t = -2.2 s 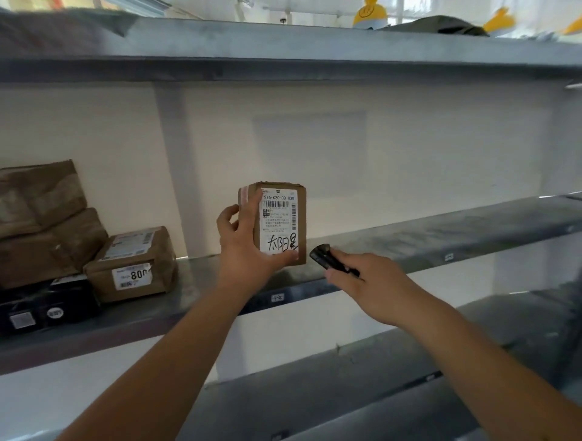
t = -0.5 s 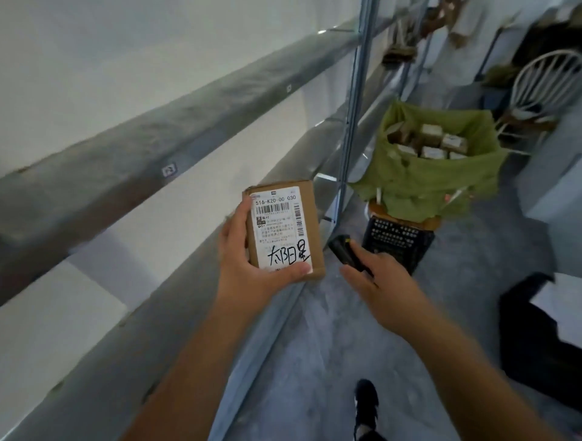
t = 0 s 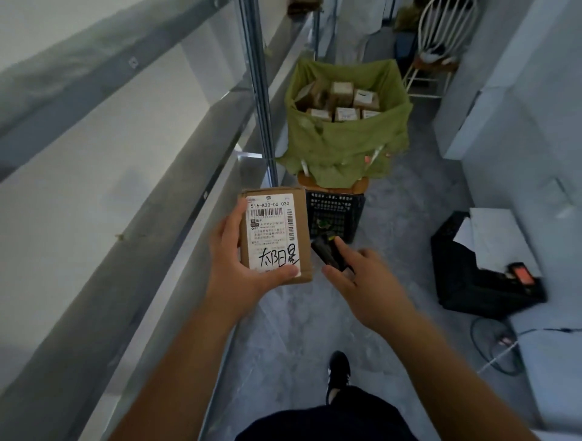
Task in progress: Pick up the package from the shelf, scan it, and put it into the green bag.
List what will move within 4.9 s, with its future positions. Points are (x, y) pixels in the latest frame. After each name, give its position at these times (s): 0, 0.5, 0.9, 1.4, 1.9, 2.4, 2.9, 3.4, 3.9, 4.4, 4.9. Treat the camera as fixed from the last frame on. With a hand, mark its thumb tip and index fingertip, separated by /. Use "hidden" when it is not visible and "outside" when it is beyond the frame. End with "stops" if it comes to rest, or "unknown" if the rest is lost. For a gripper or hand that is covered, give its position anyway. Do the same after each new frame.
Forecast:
black handheld barcode scanner: (328, 252) (388, 174) (384, 142) (375, 105) (396, 76) (408, 74) (399, 81) (385, 75) (342, 91) (312, 122) (288, 188)
small cardboard box with red-printed tape: (276, 235) (343, 166) (344, 133) (345, 94) (358, 87) (374, 82) (373, 83) (373, 85) (373, 85) (373, 85) hidden
left hand: (298, 269)/(249, 202) (369, 181)/(327, 131) (361, 141)/(331, 101) (352, 94)/(334, 65) (368, 81)/(350, 61) (385, 77)/(367, 58) (383, 73)/(371, 70) (362, 79)/(353, 73) (329, 93)/(316, 83) (312, 138)/(282, 133) (310, 208)/(263, 212)
right hand: (326, 263)/(340, 231) (387, 182)/(399, 162) (381, 148)/(393, 134) (370, 107)/(385, 100) (393, 78)/(406, 71) (407, 73)/(414, 72) (398, 79)/(403, 80) (385, 77)/(390, 71) (343, 93)/(345, 82) (318, 125)/(307, 117) (303, 190)/(270, 182)

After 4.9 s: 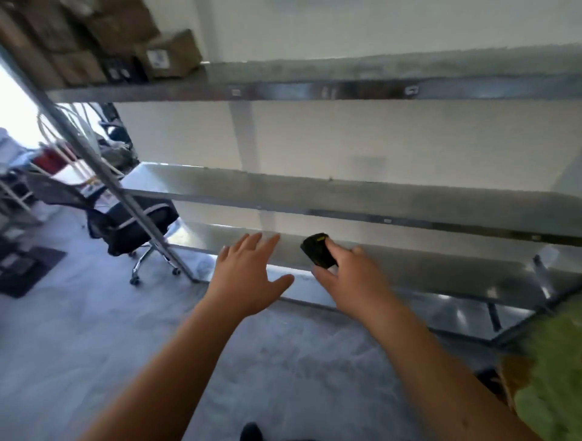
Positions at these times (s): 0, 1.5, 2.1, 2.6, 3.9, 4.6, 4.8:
black handheld barcode scanner: (318, 250) (168, 37) (188, 34) (177, 20) (170, 105) (233, 141) (279, 203)
cardboard box with '800' sticker: (170, 55) (170, 55) (178, 54) (180, 48) (158, 42) (194, 90) (254, 152)
left hand: (292, 270)/(277, 226) (151, 51)/(137, 22) (159, 34)/(157, 25) (170, 41)/(148, 20) (167, 74)/(130, 9) (183, 120)/(177, 42) (228, 176)/(251, 106)
right hand: (314, 262)/(325, 234) (163, 45)/(170, 35) (181, 43)/(188, 35) (169, 27)/(177, 17) (160, 108)/(182, 98) (222, 146)/(239, 138) (266, 204)/(286, 201)

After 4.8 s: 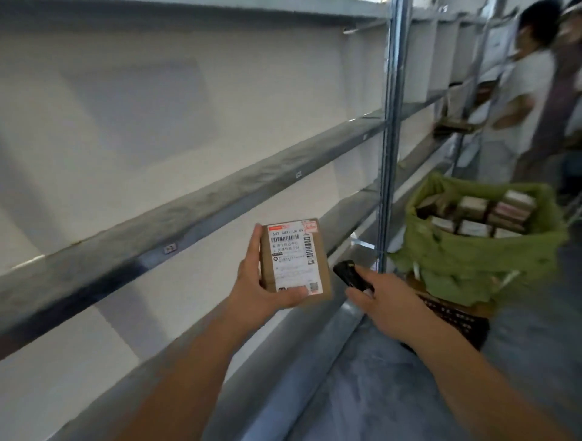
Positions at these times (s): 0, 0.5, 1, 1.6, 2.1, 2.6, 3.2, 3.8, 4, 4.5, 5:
black handheld barcode scanner: (351, 275) (487, 263) (526, 240) (544, 209) (564, 216) (541, 211) (453, 217) (328, 297) (261, 296) outside outside
cardboard box with '800' sticker: (295, 260) (451, 241) (490, 217) (500, 207) (520, 217) (523, 217) (523, 217) hidden hidden hidden hidden
left hand: (304, 295)/(260, 229) (466, 260)/(423, 210) (498, 227)/(465, 191) (504, 207)/(485, 189) (525, 219)/(514, 199) (524, 213)/(497, 201) (442, 239)/(411, 227) (332, 347)/(270, 336) (259, 363)/(177, 349) outside outside
right hand: (348, 285)/(347, 272) (483, 268)/(489, 254) (525, 244)/(530, 233) (539, 210)/(555, 206) (557, 214)/(569, 217) (542, 211)/(545, 207) (460, 220)/(445, 211) (343, 308)/(309, 285) (275, 306)/(239, 275) (16, 256)/outside outside

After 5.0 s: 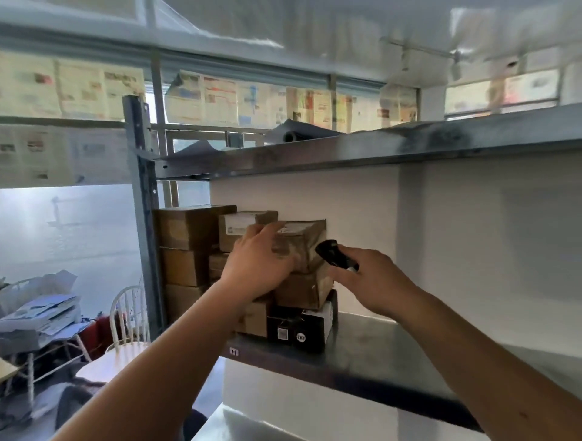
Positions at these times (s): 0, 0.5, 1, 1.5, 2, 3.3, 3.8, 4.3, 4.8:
black handheld barcode scanner: (335, 256) (339, 246) (389, 262) outside outside outside outside outside outside
worn cardboard box marked 2-4: (298, 244) (304, 241) (353, 238) (496, 322) (552, 358) (524, 340) (530, 344) (524, 342) (525, 340)
left hand: (300, 255)/(283, 218) (298, 231)/(289, 218) (335, 231)/(330, 214) (511, 362)/(471, 303) outside/(500, 294) (547, 396)/(495, 285) (547, 401)/(497, 289) (545, 398)/(496, 287) (544, 396)/(497, 287)
right hand: (328, 265)/(327, 249) (330, 253)/(338, 245) (378, 268)/(391, 244) (566, 389)/(563, 360) outside outside outside outside outside

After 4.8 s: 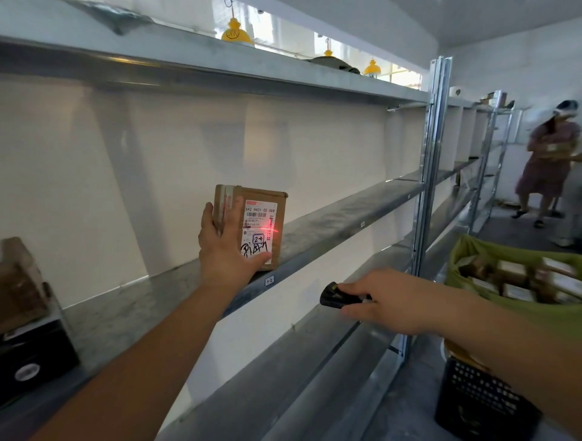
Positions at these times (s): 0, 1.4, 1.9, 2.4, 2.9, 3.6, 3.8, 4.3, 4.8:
black handheld barcode scanner: (338, 296) (348, 315) (356, 314) (461, 328) (563, 338) (567, 295) (553, 281) (548, 261) (553, 260)
worn cardboard box marked 2-4: (252, 227) (249, 231) (284, 236) (429, 258) (556, 269) (534, 240) (521, 241) (517, 229) (531, 230)
left hand: (271, 253)/(234, 194) (269, 252)/(232, 195) (298, 263)/(258, 202) (419, 298)/(367, 233) (536, 321)/(474, 267) (528, 277)/(493, 247) (519, 272)/(493, 249) (522, 254)/(498, 237) (527, 252)/(514, 239)
right hand: (339, 306)/(332, 280) (351, 325)/(340, 295) (360, 328)/(349, 296) (461, 337)/(455, 309) (564, 340)/(560, 327) (565, 295)/(572, 291) (551, 280)/(561, 278) (543, 260)/(556, 260) (550, 258)/(561, 257)

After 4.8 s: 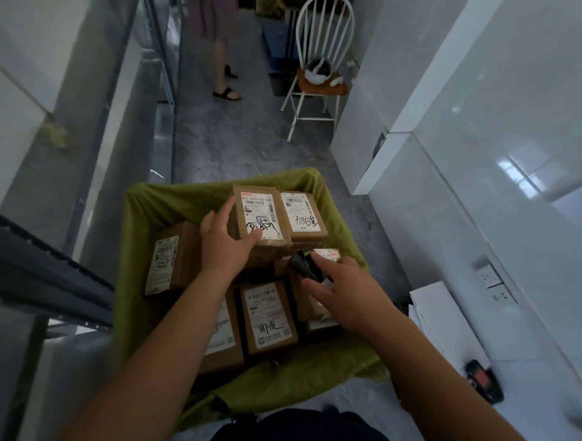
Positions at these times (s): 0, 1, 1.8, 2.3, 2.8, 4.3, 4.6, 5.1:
black handheld barcode scanner: (307, 267) outside hidden hidden hidden hidden hidden hidden
worn cardboard box marked 2-4: (261, 219) (321, 254) hidden hidden hidden hidden hidden hidden
left hand: (259, 231)/(231, 197) outside unknown
right hand: (306, 277)/(314, 245) outside/(253, 426) unknown

